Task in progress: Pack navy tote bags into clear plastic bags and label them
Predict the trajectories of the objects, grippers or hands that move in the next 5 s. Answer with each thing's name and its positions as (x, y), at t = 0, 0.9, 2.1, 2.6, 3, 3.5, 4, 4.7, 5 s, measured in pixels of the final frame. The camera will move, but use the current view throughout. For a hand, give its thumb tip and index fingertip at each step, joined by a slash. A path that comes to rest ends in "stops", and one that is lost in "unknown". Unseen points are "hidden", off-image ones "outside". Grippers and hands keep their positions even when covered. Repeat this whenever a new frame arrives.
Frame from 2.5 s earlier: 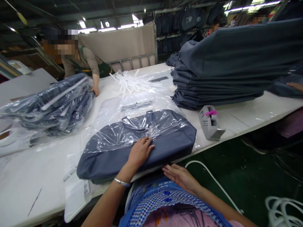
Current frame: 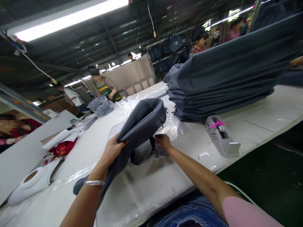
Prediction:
navy tote bag: (128, 140) (134, 148) (135, 149) (135, 150) (135, 150) (131, 151) (132, 151) (131, 150) (133, 156)
clear plastic bag: (133, 131) (126, 147) (125, 148) (125, 149) (124, 148) (121, 148) (122, 146) (123, 145) (126, 145)
left hand: (128, 140)/(127, 135) (137, 143)/(137, 133) (139, 146)/(139, 135) (139, 146)/(139, 135) (139, 146)/(140, 135) (136, 145)/(138, 135) (137, 147)/(140, 136) (136, 144)/(137, 134) (137, 152)/(139, 139)
right hand: (153, 134)/(153, 136) (161, 153)/(157, 152) (153, 161)/(149, 164) (152, 160)/(152, 150) (155, 155)/(155, 151) (160, 155)/(156, 149) unknown

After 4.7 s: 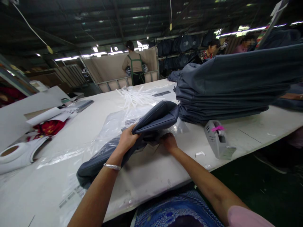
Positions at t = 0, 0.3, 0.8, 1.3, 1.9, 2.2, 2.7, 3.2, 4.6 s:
navy tote bag: (133, 139) (134, 146) (131, 149) (130, 150) (145, 146) (147, 145) (148, 149) (142, 147) (145, 143)
clear plastic bag: (125, 132) (128, 134) (131, 137) (133, 135) (145, 138) (152, 136) (153, 136) (147, 134) (150, 131)
left hand: (138, 134)/(140, 124) (139, 142)/(142, 130) (137, 155)/(143, 140) (139, 153)/(142, 137) (148, 157)/(151, 144) (95, 162)/(93, 156) (94, 157)/(96, 156) (81, 146)/(87, 150) (83, 158)/(87, 152)
right hand: (162, 140)/(160, 142) (163, 151)/(159, 150) (179, 121)/(176, 121) (183, 135)/(180, 132) (155, 174)/(151, 182) (126, 173)/(119, 196) (124, 178)/(124, 181) (126, 176)/(123, 175) (132, 167)/(131, 162)

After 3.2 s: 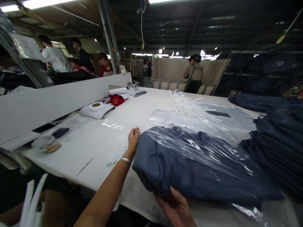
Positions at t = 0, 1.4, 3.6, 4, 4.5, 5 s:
navy tote bag: (199, 169) (221, 175) (222, 187) (224, 187) (212, 180) (235, 189)
clear plastic bag: (201, 154) (213, 155) (186, 171) (188, 171) (189, 173) (200, 177)
left hand: (138, 128)/(140, 133) (140, 140)/(142, 136) outside/(240, 208) (237, 212)/(245, 187) (215, 200)/(227, 188) (198, 207)/(202, 188)
right hand: (171, 188)/(166, 181) (186, 186)/(182, 177) outside outside unknown

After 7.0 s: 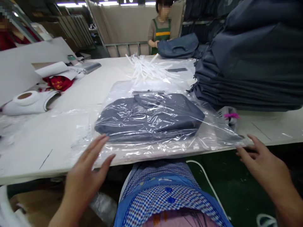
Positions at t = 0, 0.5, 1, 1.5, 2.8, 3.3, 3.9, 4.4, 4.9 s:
navy tote bag: (151, 117) (152, 116) (152, 116) (147, 113) (149, 112) (149, 109) (149, 111) (150, 112) (153, 117)
clear plastic bag: hidden (155, 122) (154, 122) (151, 119) (150, 119) (150, 117) (151, 118) (151, 120) (152, 123)
left hand: (111, 155)/(106, 136) (154, 137)/(164, 123) (152, 133)/(162, 118) (155, 118)/(158, 109) (155, 119)/(158, 111) (154, 116)/(158, 107) (155, 116)/(158, 107) (155, 117)/(158, 108) (151, 133)/(160, 122)

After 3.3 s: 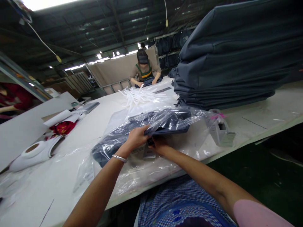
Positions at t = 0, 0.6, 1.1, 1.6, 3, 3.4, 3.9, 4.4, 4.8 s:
navy tote bag: (141, 131) (141, 133) (142, 133) (145, 138) (138, 144) (138, 144) (138, 144) (138, 144) (144, 139)
clear plastic bag: (147, 137) (148, 139) (149, 140) (151, 143) (151, 149) (161, 146) (162, 150) (149, 151) (151, 147)
left hand: (149, 135)/(151, 126) (150, 136)/(151, 126) (150, 136)/(152, 127) (152, 153)/(156, 140) (128, 184)/(132, 170) (95, 193)/(82, 185) (88, 213)/(87, 198) (96, 167)/(95, 156) (117, 161)/(112, 150)
right hand: (150, 146)/(151, 136) (156, 143)/(155, 141) (162, 153)/(153, 152) (164, 157)/(156, 154) (218, 166)/(205, 159) unknown

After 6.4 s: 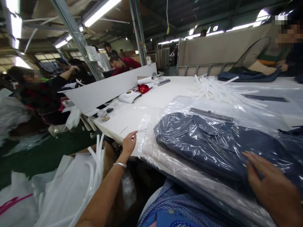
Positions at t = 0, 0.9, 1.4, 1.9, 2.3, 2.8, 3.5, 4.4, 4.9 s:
long white foam strip: hidden hidden (92, 177) (72, 168) (46, 157) (42, 136) outside hidden hidden
left hand: (136, 135)/(138, 131) (129, 155)/(130, 148) (93, 178)/(90, 178) unknown
right hand: (246, 164)/(242, 151) (208, 210)/(199, 197) (190, 200)/(182, 194) (185, 198)/(178, 193) (154, 190)/(147, 191) (121, 177)/(115, 167) (131, 178)/(131, 154) unknown

